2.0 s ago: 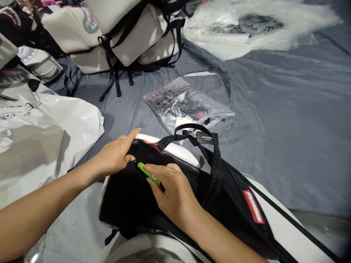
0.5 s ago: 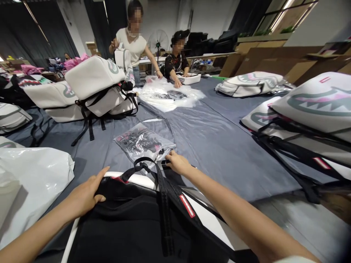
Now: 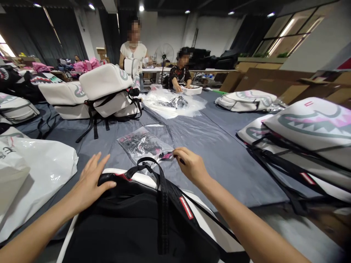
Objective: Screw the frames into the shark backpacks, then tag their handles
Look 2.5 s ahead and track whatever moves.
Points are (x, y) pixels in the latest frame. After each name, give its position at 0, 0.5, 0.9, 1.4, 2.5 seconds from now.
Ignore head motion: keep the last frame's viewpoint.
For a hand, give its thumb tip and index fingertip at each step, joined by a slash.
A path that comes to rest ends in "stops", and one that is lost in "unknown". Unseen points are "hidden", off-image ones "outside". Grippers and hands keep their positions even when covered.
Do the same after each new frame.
green electric screwdriver: (171, 179) (148, 214) (149, 201) (149, 192) hidden
white shark backpack with black back: (145, 223) outside (126, 247) (121, 245) (122, 233)
black and pink card tag: (167, 156) (116, 210) (121, 194) hidden hidden
left hand: (112, 178)/(110, 157) (119, 210)/(116, 205) (93, 208)/(86, 190) (93, 217)/(87, 198) (92, 214)/(87, 197)
right hand: (177, 156)/(169, 157) (135, 208)/(129, 204) (131, 190)/(126, 194) (130, 206)/(124, 211) (95, 202)/(99, 203)

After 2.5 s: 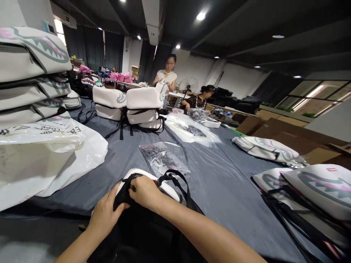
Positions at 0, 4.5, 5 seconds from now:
white shark backpack with black back: (148, 223) (128, 87) (128, 87)
white shark backpack with black back: (321, 191) outside outside
left hand: (121, 200)/(120, 184) (321, 244)/(303, 218) outside
right hand: (130, 189)/(131, 191) (201, 230)/(197, 229) unknown

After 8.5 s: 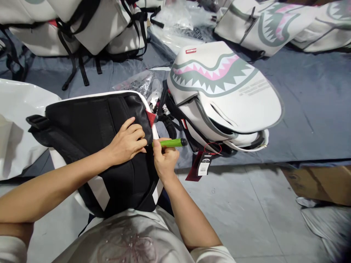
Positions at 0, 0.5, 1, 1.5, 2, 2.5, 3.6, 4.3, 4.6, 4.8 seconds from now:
green electric screwdriver: (170, 143) (170, 142) (168, 142) (170, 141) (163, 145) (184, 229) (151, 188) (142, 167) (141, 164) (132, 158)
white shark backpack with black back: (104, 150) (103, 151) (103, 151) (107, 156) (117, 168) (119, 237) (131, 193) (124, 183) (124, 185) (124, 182)
left hand: (148, 147)/(141, 144) (148, 147)/(141, 144) (147, 146)/(141, 144) (148, 147)/(142, 143) (138, 146)/(137, 133) (140, 197)/(126, 182) (126, 160)/(137, 121) (122, 150)/(139, 123) (121, 147)/(133, 118) (121, 146)/(131, 116)
right hand: (156, 139)/(154, 144) (154, 138)/(154, 143) (154, 138)/(153, 142) (154, 138)/(152, 144) (150, 143)/(152, 142) (153, 198)/(151, 190) (136, 183)/(130, 165) (130, 163)/(127, 160) (129, 164)/(127, 158) (122, 165)/(119, 158)

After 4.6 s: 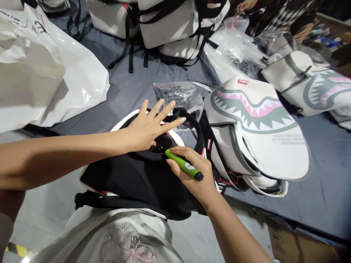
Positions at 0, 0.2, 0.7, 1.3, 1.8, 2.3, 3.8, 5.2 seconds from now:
green electric screwdriver: (183, 164) (176, 156) (171, 155) (169, 157) (167, 156) (164, 157) (155, 152) (150, 148)
white shark backpack with black back: (148, 175) (148, 173) (142, 166) (140, 163) (139, 162) (137, 164) (146, 170) (147, 171)
left hand: (154, 140)/(184, 119) (155, 139)/(181, 116) (156, 138)/(179, 116) (162, 142)/(178, 116) (163, 143)/(179, 116) (156, 136)/(174, 117) (135, 140)/(163, 106) (135, 126)/(158, 111)
right hand: (170, 159)/(169, 153) (164, 157)/(161, 150) (160, 155)/(155, 148) (159, 153)/(156, 147) (156, 150)/(155, 146) (155, 150)/(154, 146) (149, 147)/(148, 143) (140, 144)/(139, 138)

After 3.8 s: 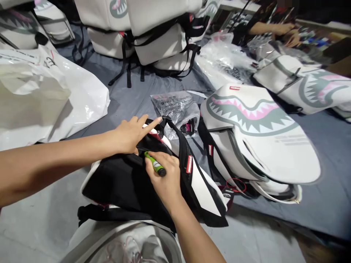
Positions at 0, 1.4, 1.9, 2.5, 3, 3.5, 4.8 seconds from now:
green electric screwdriver: (155, 164) (150, 160) (149, 159) (147, 157) (148, 158) (147, 158) hidden
white shark backpack with black back: (148, 183) (149, 183) (148, 182) (146, 178) (146, 178) (146, 180) (157, 172)
left hand: (135, 152)/(159, 119) (135, 139)/(155, 123) (135, 138)/(155, 124) (133, 139)/(155, 123) (131, 137)/(155, 123) (131, 137)/(155, 123) (128, 138)/(154, 123)
right hand: (149, 159)/(147, 155) (140, 156)/(139, 151) (140, 155)/(139, 151) (140, 156)/(140, 151) (141, 157)/(141, 151) (141, 156)/(140, 150) (186, 133)/(190, 131)

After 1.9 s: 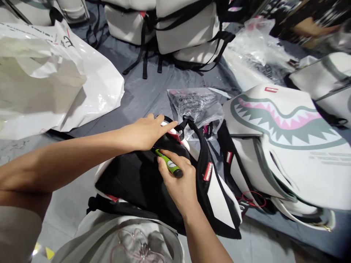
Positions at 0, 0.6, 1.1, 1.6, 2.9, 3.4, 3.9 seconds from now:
green electric screwdriver: (169, 163) (166, 160) (168, 161) (166, 161) hidden (230, 202) (224, 176)
white shark backpack with black back: (165, 186) (162, 181) (162, 181) (162, 184) (173, 175) (170, 210) (165, 224)
black and pink card tag: hidden hidden hidden hidden (207, 130) (208, 165) (190, 155)
left hand: (153, 136)/(177, 122) (150, 137)/(177, 122) (148, 134)/(176, 121) (149, 135)/(177, 121) (146, 136)/(176, 122) (200, 147)/(193, 145) (155, 162)/(163, 145)
right hand: (159, 157)/(157, 151) (159, 158)/(159, 152) (160, 158)/(160, 152) (160, 158)/(159, 152) (206, 135)/(211, 133) (238, 180)/(218, 162) (213, 166)/(196, 163)

